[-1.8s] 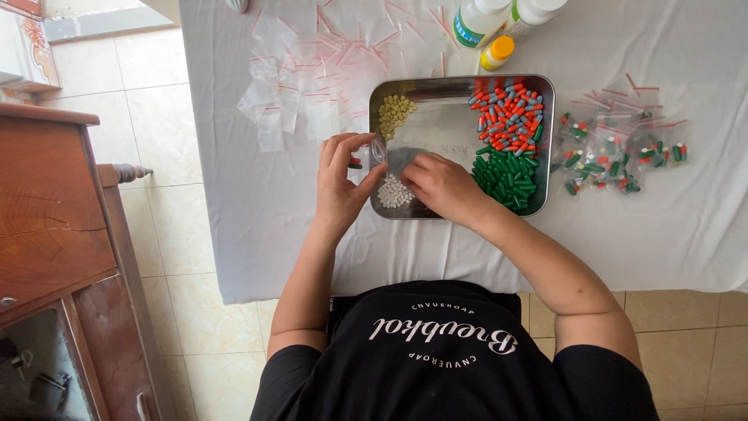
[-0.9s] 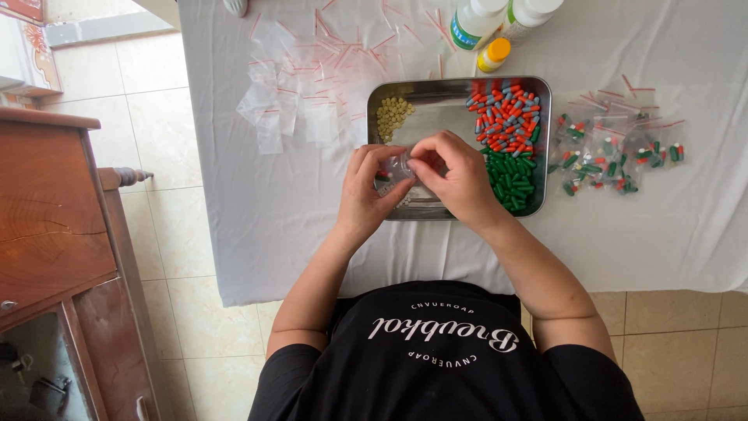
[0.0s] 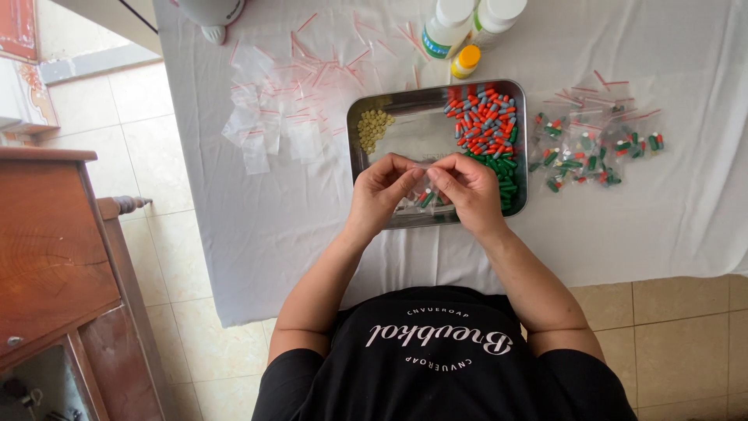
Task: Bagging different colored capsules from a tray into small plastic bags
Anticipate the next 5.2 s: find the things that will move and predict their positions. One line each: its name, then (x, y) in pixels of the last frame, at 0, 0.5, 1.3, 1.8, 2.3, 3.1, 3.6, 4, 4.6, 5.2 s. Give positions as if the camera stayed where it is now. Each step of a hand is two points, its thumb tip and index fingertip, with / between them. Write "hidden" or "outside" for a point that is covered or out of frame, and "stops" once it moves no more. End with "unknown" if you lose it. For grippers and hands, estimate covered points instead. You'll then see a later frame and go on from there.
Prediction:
small clear zip bag: (425, 189) (448, 196) (458, 198) (466, 200) (465, 202) (656, 127) (664, 133) stops
small clear zip bag: hidden hidden hidden hidden hidden hidden (273, 145) (409, 194) (431, 194) (435, 167)
left hand: (423, 173)/(421, 170) (440, 178)/(438, 175) (443, 191)/(436, 189) (447, 195)/(439, 195) (444, 197)/(435, 196) (303, 135)/(300, 116) (293, 142)/(277, 128) (415, 188)/(402, 172) (424, 185)/(424, 183) (425, 180)/(426, 175)
right hand: (432, 169)/(430, 175) (443, 177)/(443, 185) (448, 187)/(448, 191) (460, 191)/(463, 195) (459, 194)/(463, 196) (613, 129)/(631, 111) (578, 138)/(586, 122) (419, 197)/(418, 182) (453, 196)/(458, 179) (435, 188)/(439, 178)

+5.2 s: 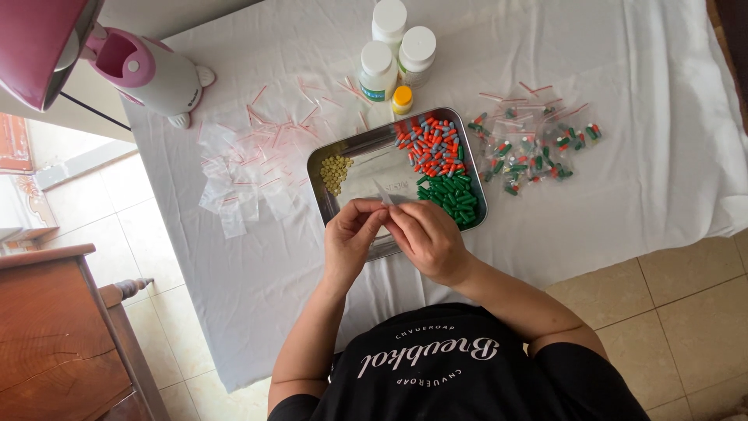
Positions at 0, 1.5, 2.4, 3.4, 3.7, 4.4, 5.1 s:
small clear zip bag: (385, 199) (380, 216) (392, 219) (360, 216) (346, 207) (373, 209) (372, 208)
left hand: (381, 212)/(382, 207) (386, 218)/(378, 196) (402, 230)/(401, 211) (372, 218)/(362, 205) (362, 213)/(347, 191) (388, 214)/(377, 191) (389, 214)/(375, 190)
right hand: (387, 218)/(387, 208) (389, 211)/(385, 205) (396, 221)/(404, 219) (442, 191)/(445, 192) (430, 201)/(428, 194) (412, 214)/(412, 203) (418, 153)/(415, 150)

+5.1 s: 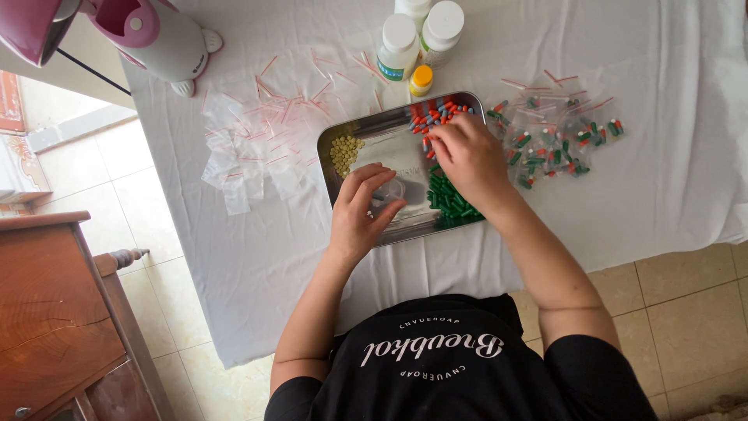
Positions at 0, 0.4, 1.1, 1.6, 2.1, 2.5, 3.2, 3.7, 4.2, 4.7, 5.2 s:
small clear zip bag: (387, 192) (386, 195) (385, 192) (376, 181) (340, 188) (343, 190) (358, 197) (329, 192) (344, 193) (353, 200) (329, 201)
left hand: (403, 199)/(392, 173) (403, 202)/(392, 176) (403, 197)/(388, 173) (394, 183)/(376, 160) (358, 189)/(339, 167) (360, 191)/(343, 170) (377, 203)/(362, 177) (348, 196)/(330, 174) (361, 197)/(344, 172) (372, 205)/(356, 179) (349, 207)/(330, 183)
right hand: (436, 137)/(434, 134) (413, 122)/(413, 129) (412, 122)/(413, 128) (413, 166)/(408, 162) (368, 204)/(366, 190) (378, 183)/(375, 176) (385, 173)/(387, 171) (366, 149)/(367, 143) (367, 181)/(366, 176) (371, 183)/(370, 180) (369, 210)/(366, 206)

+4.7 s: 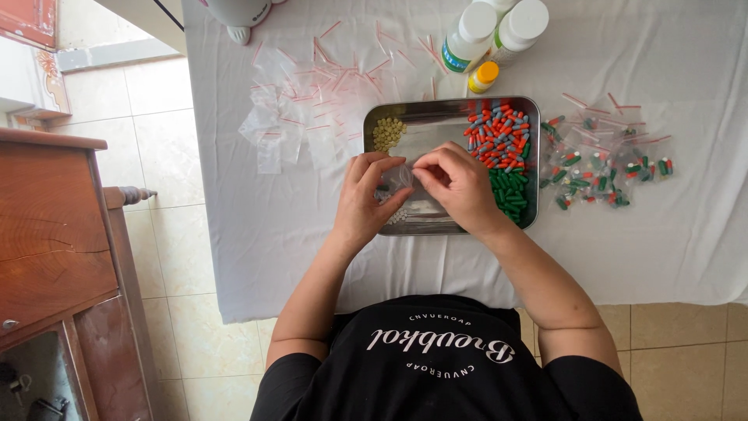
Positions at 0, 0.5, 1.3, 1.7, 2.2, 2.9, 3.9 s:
small clear zip bag: (394, 180) (369, 176) (381, 187) (394, 186) (421, 187) (456, 196) (464, 201)
left hand: (411, 189)/(402, 160) (388, 186)/(375, 158) (398, 195)/(387, 167) (411, 198)/(402, 169) (415, 196)/(413, 170) (454, 185)/(450, 180) (452, 190)/(448, 186)
right hand: (416, 167)/(416, 164) (402, 195)/(400, 190) (404, 179)/(406, 173) (410, 178)/(411, 172) (432, 177)/(431, 181) (454, 182)/(453, 187) (457, 189)/(459, 191)

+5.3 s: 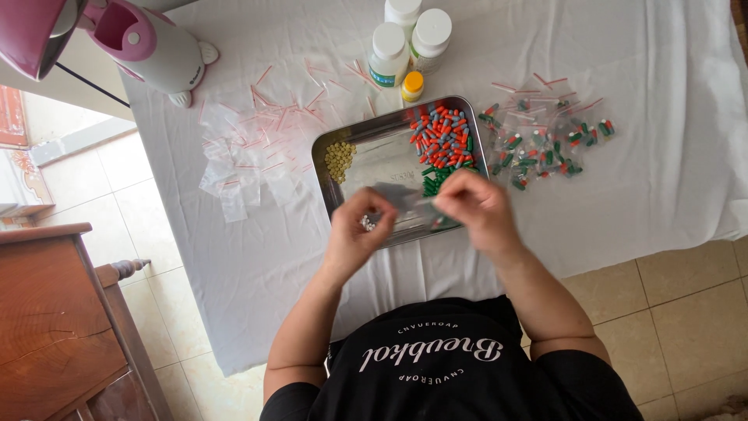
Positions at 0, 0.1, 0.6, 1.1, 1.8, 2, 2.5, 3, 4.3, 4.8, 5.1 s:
small clear zip bag: (429, 212) (467, 185) (565, 118) stops
small clear zip bag: hidden hidden hidden (274, 189) (389, 216) (401, 210) (403, 190) (409, 209) (361, 162) (368, 194) (382, 209)
left hand: (395, 213)/(392, 212) (363, 205)/(361, 202) (291, 188)/(279, 166) (284, 187)/(281, 176) (403, 221)/(397, 193) (410, 224)/(411, 184) (398, 206)/(390, 167) (410, 197)/(407, 191) (363, 186)/(350, 189) (365, 189)/(355, 186) (395, 218)/(383, 185)
right hand: (436, 202)/(440, 203) (479, 173)/(482, 172) (594, 103)/(581, 97) (570, 124)/(568, 114) (396, 218)/(397, 212) (398, 218)/(398, 208) (420, 196)/(420, 188) (415, 194)/(413, 191) (381, 181)/(381, 188) (377, 177)/(377, 176) (392, 198)/(393, 197)

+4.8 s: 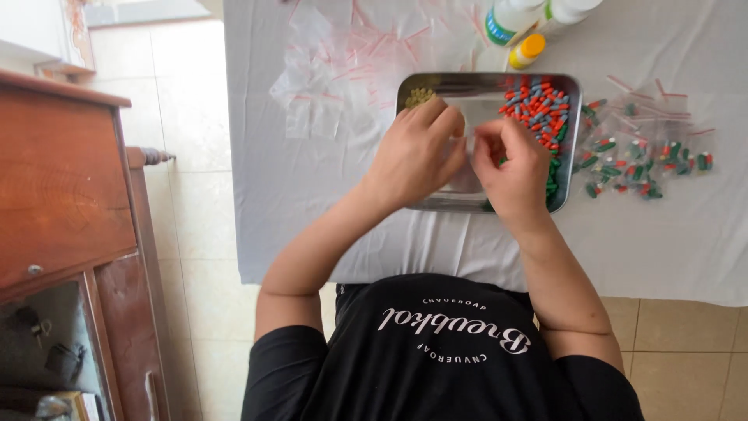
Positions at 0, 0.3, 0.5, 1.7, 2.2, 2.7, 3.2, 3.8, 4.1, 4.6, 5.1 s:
small clear zip bag: (464, 146) (462, 168) (461, 170) (448, 172) (451, 176) (465, 166) (451, 166) (454, 163) (457, 164) (430, 154) (398, 146)
left hand: (462, 140)/(455, 133) (474, 181)/(482, 141) (474, 185)/(480, 151) (458, 178)/(461, 159) (462, 181)/(464, 159) (474, 175)/(479, 152) (462, 171)/(462, 148) (463, 169)/(462, 147) (470, 171)/(470, 145) (441, 160)/(434, 135) (409, 153)/(399, 126)
right hand: (477, 132)/(478, 130) (471, 161)/(473, 160) (476, 160)/(476, 162) (521, 169)/(522, 161) (508, 145)/(506, 146) (488, 170)/(489, 160) (510, 115)/(511, 110) (506, 106)/(513, 109) (483, 157)/(485, 151) (475, 138)/(473, 133) (425, 118)/(430, 118)

